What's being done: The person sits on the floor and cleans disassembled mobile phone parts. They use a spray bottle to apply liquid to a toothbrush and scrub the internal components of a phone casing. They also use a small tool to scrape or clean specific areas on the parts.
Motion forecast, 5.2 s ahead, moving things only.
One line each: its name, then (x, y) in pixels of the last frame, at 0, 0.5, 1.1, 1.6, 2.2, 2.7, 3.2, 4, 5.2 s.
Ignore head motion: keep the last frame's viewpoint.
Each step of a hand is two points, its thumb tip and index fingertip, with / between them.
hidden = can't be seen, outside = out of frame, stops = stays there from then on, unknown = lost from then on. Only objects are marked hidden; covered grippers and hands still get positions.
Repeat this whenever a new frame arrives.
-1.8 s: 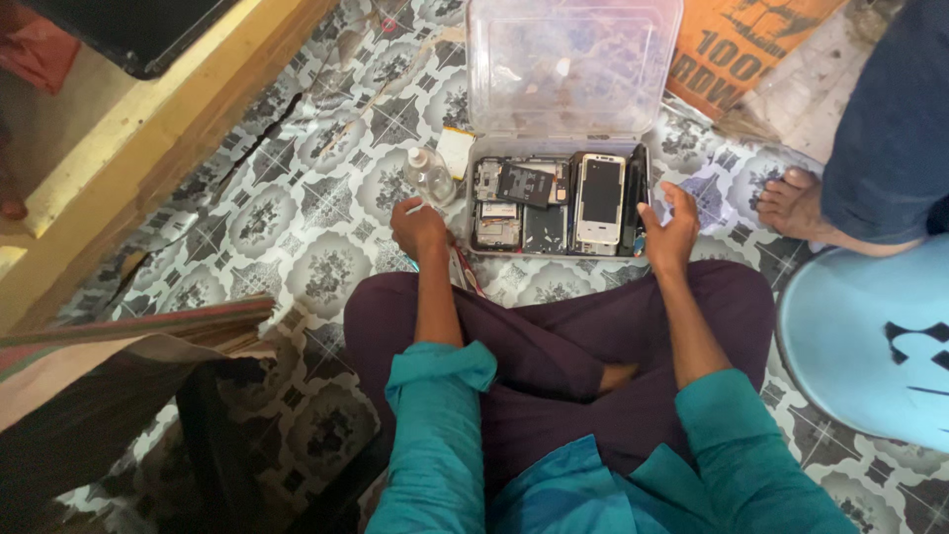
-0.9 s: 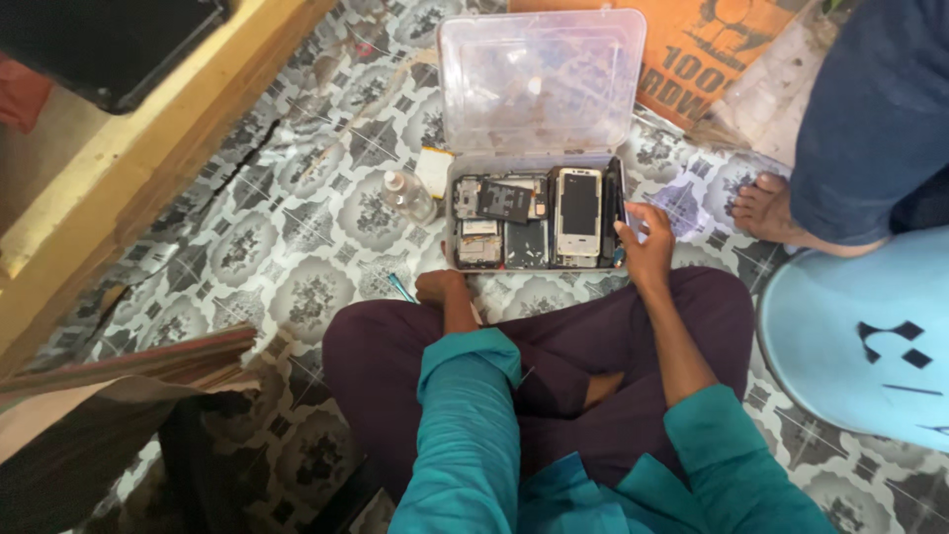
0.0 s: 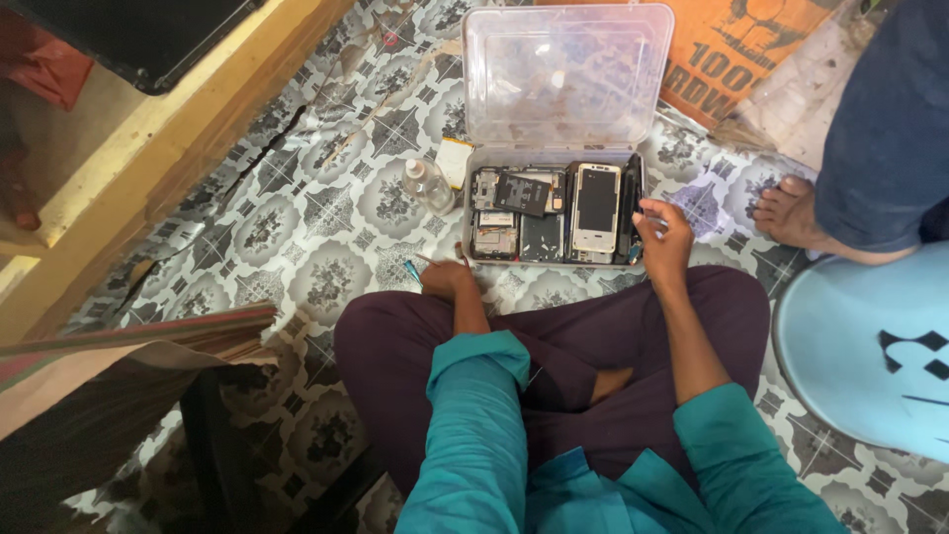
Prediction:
pink and white toothbrush: (461, 254) (461, 254) (473, 278) (546, 265) (604, 233) (623, 221) (603, 222) (645, 227) (457, 204)
white phone casing: (596, 208) (596, 208) (596, 208) (596, 208) (596, 208) (596, 208) (614, 201) (598, 192) (475, 201)
small blue pry tool: (414, 271) (414, 271) (415, 272) (407, 241) (535, 224) (514, 237) (514, 244) hidden (433, 231)
thin silver metal tool: (424, 260) (411, 252) hidden hidden hidden hidden hidden hidden (432, 241)
left hand: (439, 260)/(446, 263) (416, 259)/(429, 247) (427, 270)/(419, 278) (414, 233)/(413, 235) (544, 217)/(543, 226) (510, 216)/(518, 219) (508, 226)/(516, 230) (399, 229)/(393, 240) (483, 227)/(508, 234)
right hand: (636, 218)/(642, 203) (489, 307)/(481, 291) (500, 302)/(492, 287) (553, 280)/(547, 270) (579, 253)/(575, 243) (599, 237)/(617, 228) (593, 243)/(607, 240) (618, 232)/(611, 232) (490, 218)/(488, 217)

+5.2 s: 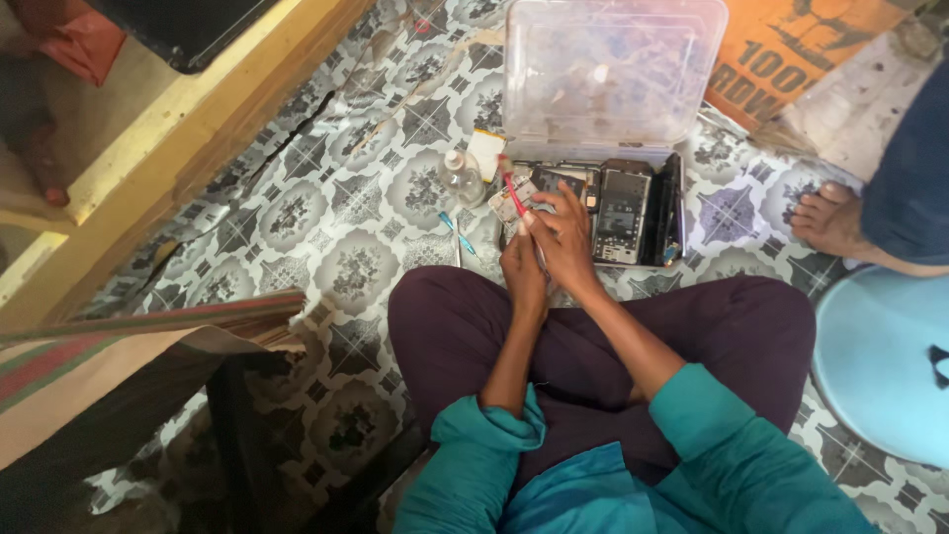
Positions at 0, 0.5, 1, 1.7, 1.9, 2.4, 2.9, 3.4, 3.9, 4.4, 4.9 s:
pink and white toothbrush: (520, 209) (492, 237) (506, 247) (573, 230) (572, 239) (593, 254) (593, 247) (601, 249) (613, 258) stops
white phone casing: (515, 202) (526, 241) (545, 244) (601, 247) (596, 250) (579, 236) stops
clear spray bottle: (463, 177) (463, 177) (490, 146) (691, 265) (676, 275) (655, 291) (644, 293) (630, 295) (676, 278) (686, 279) (685, 278)
left hand: (522, 229)/(546, 236) (504, 252)/(524, 274) (547, 262)/(530, 278) (579, 243)/(583, 250) (578, 248)/(574, 248) (586, 272)/(601, 258) (611, 283)/(606, 261) (626, 296)/(615, 257) (604, 275)/(624, 264) stops
right hand: (530, 220)/(526, 218) (474, 193)/(462, 129) (487, 157)/(497, 108) (692, 237)/(737, 167) (656, 251)/(677, 179) (617, 273)/(618, 206) (633, 275)/(630, 208) (619, 279)/(641, 209) (640, 260)/(652, 192) (637, 263)/(631, 202) (638, 263)/(630, 206)

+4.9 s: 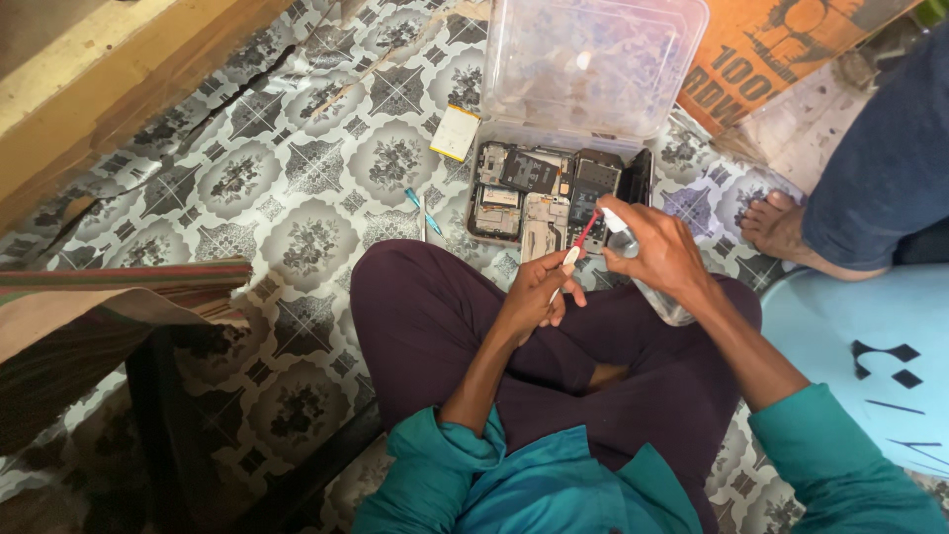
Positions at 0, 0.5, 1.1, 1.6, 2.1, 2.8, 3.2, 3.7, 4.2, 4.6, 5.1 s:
pink and white toothbrush: (575, 249) (576, 249) (575, 249) (574, 250) (573, 252) (520, 238) (522, 206) (526, 237) (585, 260) (623, 253) (600, 261)
clear spray bottle: (649, 273) (650, 274) (649, 277) (647, 277) (652, 279) (481, 130) (400, 139) stops
left hand: (570, 265)/(587, 253) (571, 267)/(587, 256) (569, 267)/(585, 256) (568, 267)/(584, 258) (568, 267)/(581, 256) (529, 257)/(533, 243) (535, 258)/(533, 245) (529, 258)/(532, 241) (580, 285)/(571, 255) (547, 240)/(521, 232) (531, 222)/(561, 212)
right hand: (605, 256)/(603, 200) (605, 256)/(606, 201) (605, 259)/(604, 202) (600, 256)/(600, 200) (603, 257)/(601, 203) (450, 138)/(473, 32) (375, 162)/(372, 86) (437, 133)/(438, 83) (590, 269)/(572, 271) (633, 267)/(616, 259) (614, 283)/(611, 262)

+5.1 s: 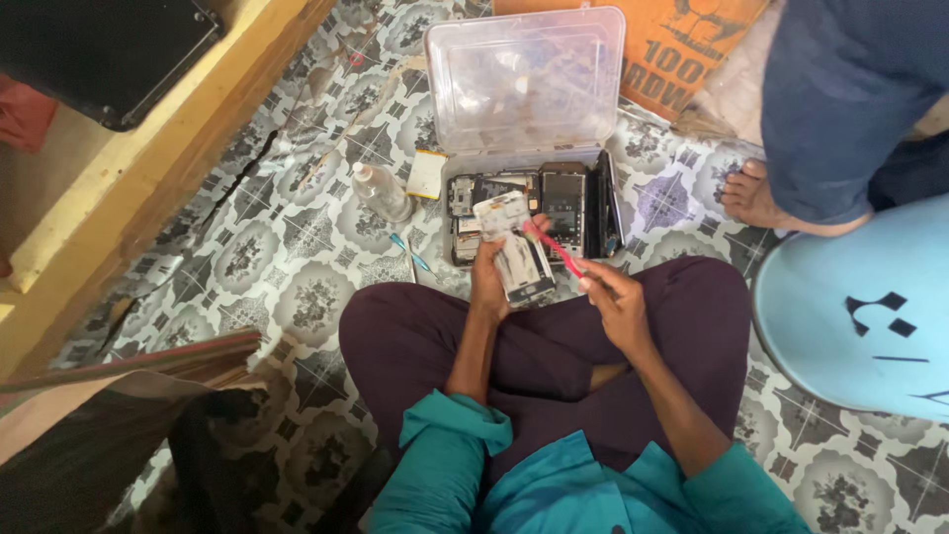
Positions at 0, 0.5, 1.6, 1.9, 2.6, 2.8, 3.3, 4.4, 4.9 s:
pink and white toothbrush: (568, 263) (554, 264) (542, 269) (541, 283) (565, 281) (570, 280) (576, 284) (588, 316) (564, 350)
white phone casing: (515, 246) (509, 249) (522, 260) (530, 286) (536, 301) (536, 304) (531, 289) (497, 255) (513, 262)
left hand: (497, 239)/(525, 224) (463, 239)/(521, 223) (484, 250)/(538, 243) (493, 260)/(550, 257) (497, 271)/(554, 278) (499, 271)/(554, 273) (493, 264)/(554, 273) (448, 252)/(512, 235) (464, 249)/(530, 236)
right hand: (585, 281)/(580, 262) (569, 291)/(559, 282) (558, 288)/(548, 275) (569, 295)/(562, 279) (586, 301)/(576, 282) (593, 298)/(583, 282) (590, 318)/(584, 309) (595, 353)/(590, 347) (595, 363)/(589, 351)

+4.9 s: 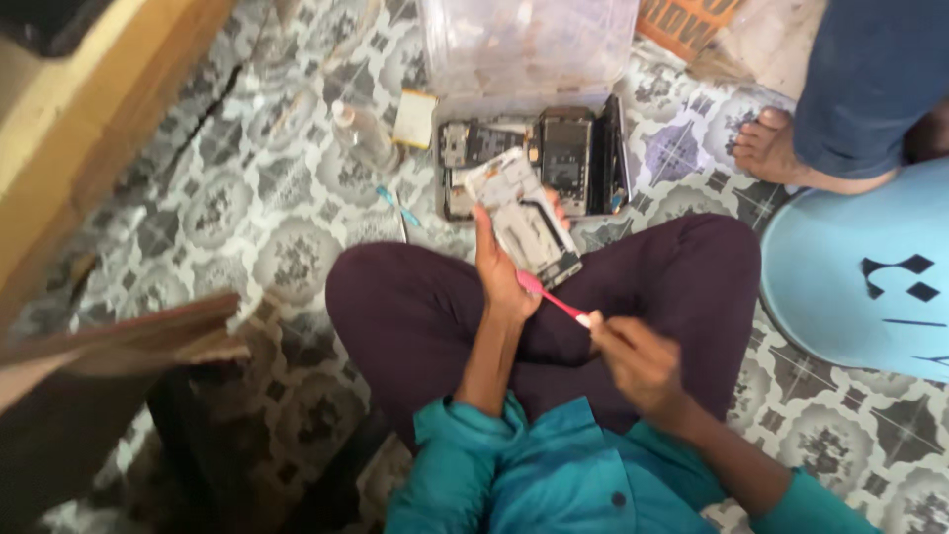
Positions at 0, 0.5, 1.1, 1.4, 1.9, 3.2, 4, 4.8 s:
pink and white toothbrush: (577, 314) (598, 262) (588, 256) (601, 229) (613, 218) (590, 272) (592, 289) (558, 281)
white phone casing: (523, 220) (534, 239) (554, 260) (557, 270) (562, 271) (509, 230) (488, 225) (513, 240)
left hand: (469, 205)/(544, 190) (484, 224)/(553, 196) (514, 228)/(583, 230) (520, 233)/(587, 242) (520, 236)/(588, 242) (461, 213)/(523, 193) (435, 223)/(485, 184) (465, 230)/(515, 192)
right hand: (610, 328)/(604, 316) (616, 285)/(611, 277) (623, 265)/(617, 253) (637, 236)/(629, 220) (637, 239)/(631, 225) (617, 291)/(607, 267) (602, 318)/(596, 308) (588, 302)/(576, 280)

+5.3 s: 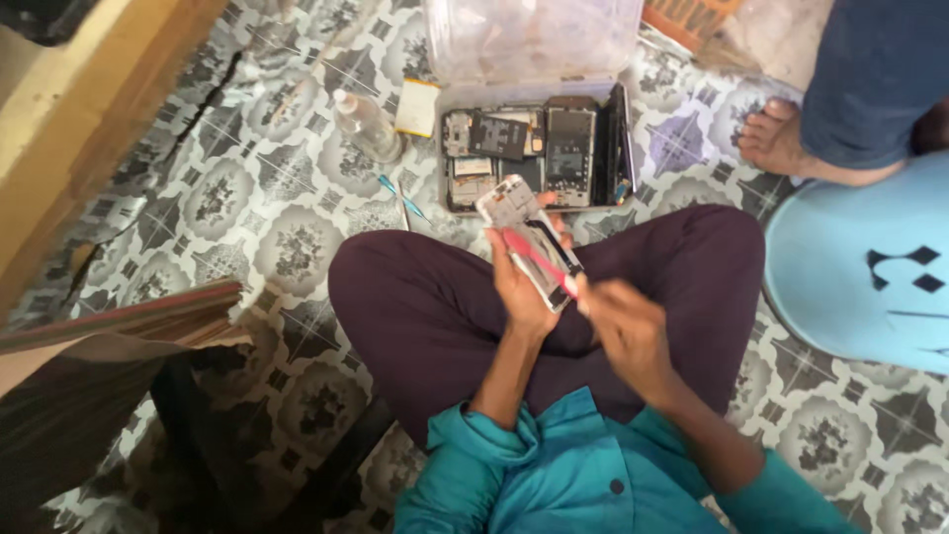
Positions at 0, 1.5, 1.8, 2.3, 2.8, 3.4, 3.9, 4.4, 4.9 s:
pink and white toothbrush: (564, 277) (550, 270) (589, 271) (586, 329) (595, 328) (612, 299) (609, 288) (623, 240) (619, 296)
white phone casing: (529, 243) (543, 249) (549, 253) (524, 239) (506, 236) (520, 238) (547, 252) (554, 265) (541, 258)
left hand: (485, 228)/(546, 196) (501, 246)/(519, 192) (491, 245)/(528, 186) (477, 227)/(502, 184) (451, 231)/(486, 186) (474, 224)/(514, 178) (501, 228)/(553, 201) (518, 233)/(560, 218) (506, 228)/(542, 220)
right hand: (590, 308)/(578, 288) (582, 297)/(571, 273) (603, 296)/(599, 280) (602, 346)/(600, 327) (618, 339)/(619, 334) (629, 317)/(624, 298) (627, 311)/(622, 288) (640, 272)/(642, 251) (638, 315)/(634, 299)

